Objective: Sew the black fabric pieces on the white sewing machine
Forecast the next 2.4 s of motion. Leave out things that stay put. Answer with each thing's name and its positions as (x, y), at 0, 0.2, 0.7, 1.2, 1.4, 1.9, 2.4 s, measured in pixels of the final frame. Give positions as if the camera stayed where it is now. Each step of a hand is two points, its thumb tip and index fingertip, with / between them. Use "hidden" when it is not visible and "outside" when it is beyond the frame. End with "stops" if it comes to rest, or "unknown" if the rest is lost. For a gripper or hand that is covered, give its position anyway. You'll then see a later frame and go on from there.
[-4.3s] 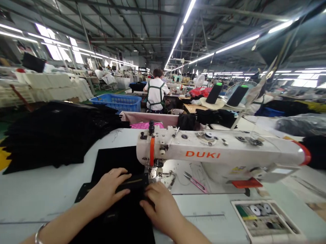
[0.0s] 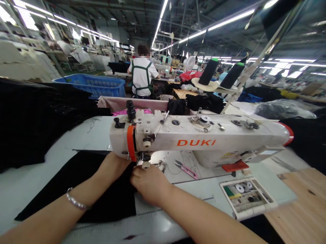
black zippered fabric piece: (84, 183) (92, 185) (91, 189) (90, 187) (88, 185) (102, 193) (90, 192)
left hand: (137, 157)/(134, 154) (132, 166)/(134, 165) (128, 176)/(136, 170) (132, 176)/(137, 168) (132, 174)/(137, 168) unknown
right hand: (134, 182)/(135, 184) (136, 188)/(135, 189) (136, 188)/(134, 191) (137, 189)/(134, 191) (136, 190)/(133, 191) (135, 219)/(128, 214) (159, 188)/(149, 184)

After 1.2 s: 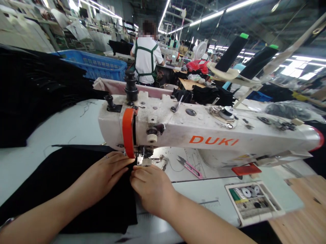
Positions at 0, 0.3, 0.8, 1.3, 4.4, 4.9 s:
black zippered fabric piece: (79, 180) (76, 178) (91, 191) (78, 185) (77, 167) (81, 168)
right hand: (133, 184)/(130, 186) (132, 186)/(129, 186) (129, 222)/(122, 216) (159, 186)/(148, 181) (128, 203)/(128, 208) (132, 210)/(133, 216)

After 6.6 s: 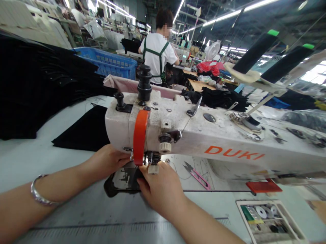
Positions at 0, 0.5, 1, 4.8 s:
black zippered fabric piece: (89, 132) (92, 156) (96, 185) (96, 151)
right hand: (140, 179)/(140, 169) (151, 171)/(149, 174) (151, 168)/(148, 171) (141, 191)/(136, 182)

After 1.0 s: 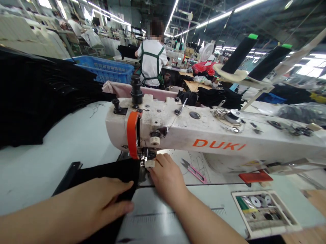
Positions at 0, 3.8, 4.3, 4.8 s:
black zippered fabric piece: (99, 183) (99, 153) (102, 139) (98, 160)
left hand: (124, 195)/(135, 184) (122, 174)/(137, 177) unknown
right hand: (150, 167)/(148, 169) (142, 188)/(137, 180) (146, 174)/(141, 172) (152, 170)/(149, 171)

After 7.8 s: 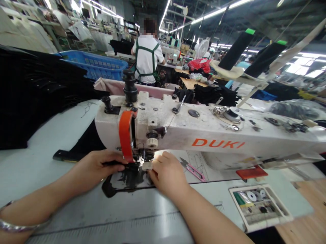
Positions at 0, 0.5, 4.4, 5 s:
black zippered fabric piece: (88, 146) (83, 158) hidden hidden
left hand: (122, 163)/(127, 163) (128, 176)/(137, 174) unknown
right hand: (147, 168)/(152, 174) (143, 174)/(139, 175) unknown

